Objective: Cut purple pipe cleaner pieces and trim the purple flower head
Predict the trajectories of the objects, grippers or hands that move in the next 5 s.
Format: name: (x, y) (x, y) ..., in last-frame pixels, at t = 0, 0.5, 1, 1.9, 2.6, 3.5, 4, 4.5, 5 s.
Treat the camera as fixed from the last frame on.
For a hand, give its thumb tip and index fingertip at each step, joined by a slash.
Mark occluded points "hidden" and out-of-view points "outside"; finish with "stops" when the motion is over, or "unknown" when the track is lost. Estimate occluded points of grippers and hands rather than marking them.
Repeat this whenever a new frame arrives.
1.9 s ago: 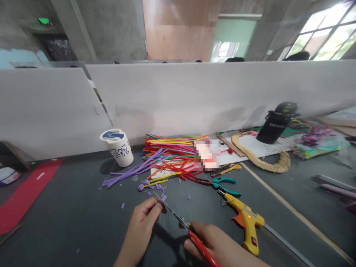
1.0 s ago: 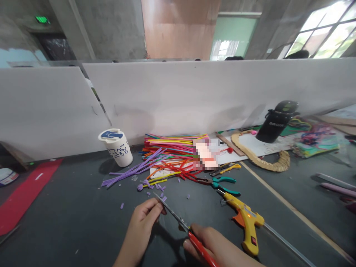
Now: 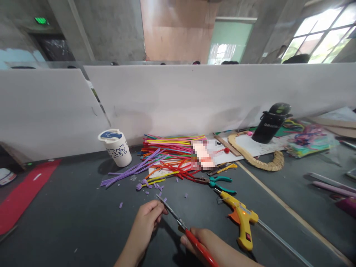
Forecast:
red-handled scissors: (186, 231) (187, 227) (187, 225) (186, 227) (186, 228) (185, 223) (185, 226) (186, 222) (185, 226)
short purple pipe cleaner length: (164, 201) (159, 197) (158, 196) (162, 198) (163, 199) (160, 196) stops
left hand: (166, 202)/(166, 214) (160, 198)/(162, 210) (161, 198)/(163, 210) (161, 199)/(162, 211) (162, 201)/(163, 213) (162, 198)/(162, 209) (159, 197)/(159, 208) (158, 196)/(160, 206) (157, 198)/(158, 208)
right hand: (180, 240)/(191, 254) (183, 238)/(189, 246) (184, 237)/(191, 246) (183, 240)/(190, 248) (182, 240)/(189, 249) (180, 233)/(188, 245) (183, 238)/(188, 244) stops

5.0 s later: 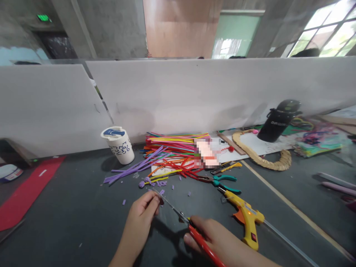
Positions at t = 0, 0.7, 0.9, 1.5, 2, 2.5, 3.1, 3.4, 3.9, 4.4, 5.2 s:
left hand: (160, 196)/(161, 206) (163, 198)/(161, 213) (163, 198)/(160, 213) (167, 197)/(168, 207) (161, 194)/(158, 192) (163, 195)/(164, 201) (162, 195)/(163, 201) (161, 195)/(162, 202) (162, 196)/(161, 202) (163, 198)/(163, 203) (165, 199)/(165, 205)

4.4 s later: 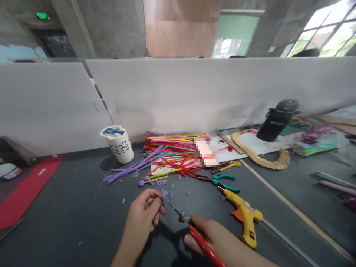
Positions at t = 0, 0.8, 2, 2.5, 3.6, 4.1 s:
right hand: (186, 238)/(194, 242) (185, 236)/(194, 244) (187, 232)/(194, 239) (185, 230)/(194, 238) (183, 237)/(192, 246) (180, 235)/(190, 249)

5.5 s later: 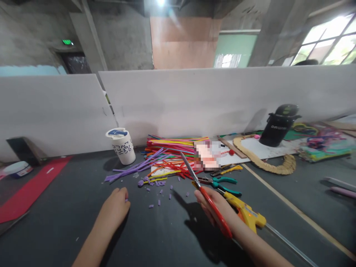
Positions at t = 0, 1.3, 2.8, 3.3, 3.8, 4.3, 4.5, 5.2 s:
pile of purple pipe cleaner snippets: (159, 192) (159, 192) (161, 190) (164, 192) (169, 198) (170, 201) (169, 203) (169, 213)
left hand: (123, 201)/(127, 201) (147, 181)/(149, 184) (146, 190)/(150, 191) (159, 194)/(166, 196) (161, 174)/(161, 178) (164, 174)/(165, 176) (165, 179)/(166, 181) (180, 178)/(183, 180)
right hand: (192, 192)/(202, 203) (189, 197)/(200, 203) (190, 198)/(200, 203) (188, 199)/(199, 204) (190, 199)/(198, 204) (188, 201)/(197, 205) (189, 200)/(197, 204) (191, 197)/(200, 202)

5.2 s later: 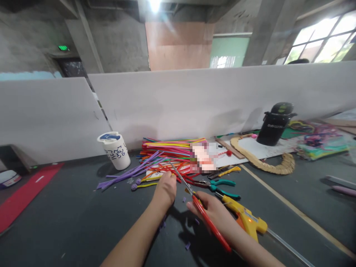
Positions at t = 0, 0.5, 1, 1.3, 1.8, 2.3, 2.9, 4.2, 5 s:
red-handled scissors: (194, 197) (195, 195) (197, 193) (193, 198) (181, 198) (185, 196) (190, 196) (199, 187) (221, 186)
purple flower with long yellow stem: (146, 180) (146, 180) (146, 180) (146, 180) (146, 180) (146, 180) (146, 180) (161, 183) (200, 202)
pile of purple pipe cleaner snippets: (165, 222) (168, 203) (184, 222) (167, 224) (169, 223) (169, 226) (166, 224) stops
left hand: (176, 183)/(179, 185) (166, 213)/(171, 216) (187, 209)/(191, 211) (166, 199)/(172, 196) (168, 214)/(177, 216) (165, 211)/(168, 214) (153, 199)/(152, 212) (155, 182)/(158, 179) (184, 244)/(200, 230)
right hand: (187, 205)/(196, 209) (190, 202)/(193, 202) (190, 201)/(195, 201) (192, 208)/(197, 209) (183, 215)/(183, 209) (189, 207)/(185, 201) (195, 203)/(194, 202) (199, 196)/(194, 190) (198, 195)/(200, 194)

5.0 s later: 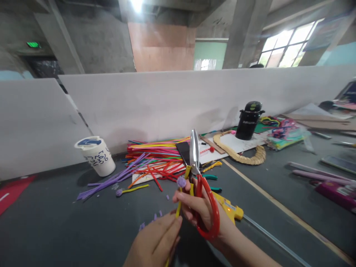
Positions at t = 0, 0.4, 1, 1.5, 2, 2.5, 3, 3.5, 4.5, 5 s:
red-handled scissors: (199, 182) (192, 192) (188, 194) (189, 195) (187, 197) (187, 196) (181, 200) (187, 189) (186, 189) (189, 186)
purple flower with long yellow stem: (180, 199) (177, 213) (170, 214) (170, 214) (168, 221) (170, 233) (153, 200) (125, 193) (127, 193) (128, 191)
left hand: (168, 243)/(182, 226) (172, 213)/(174, 205) (172, 211)/(173, 208) (171, 210)/(174, 212) (165, 223)/(169, 225) (165, 233)/(172, 230) (150, 193)/(156, 195) (131, 193)/(128, 194) (123, 196)/(122, 192) (131, 196)/(132, 193)
right hand: (178, 193)/(181, 192) (174, 213)/(176, 224) (173, 214)/(172, 226) (169, 215)/(174, 225) (168, 220)/(173, 217) (166, 225)/(175, 212) (162, 219)/(172, 215) (171, 204)/(178, 202) (171, 204)/(176, 202) (173, 201)/(178, 199)

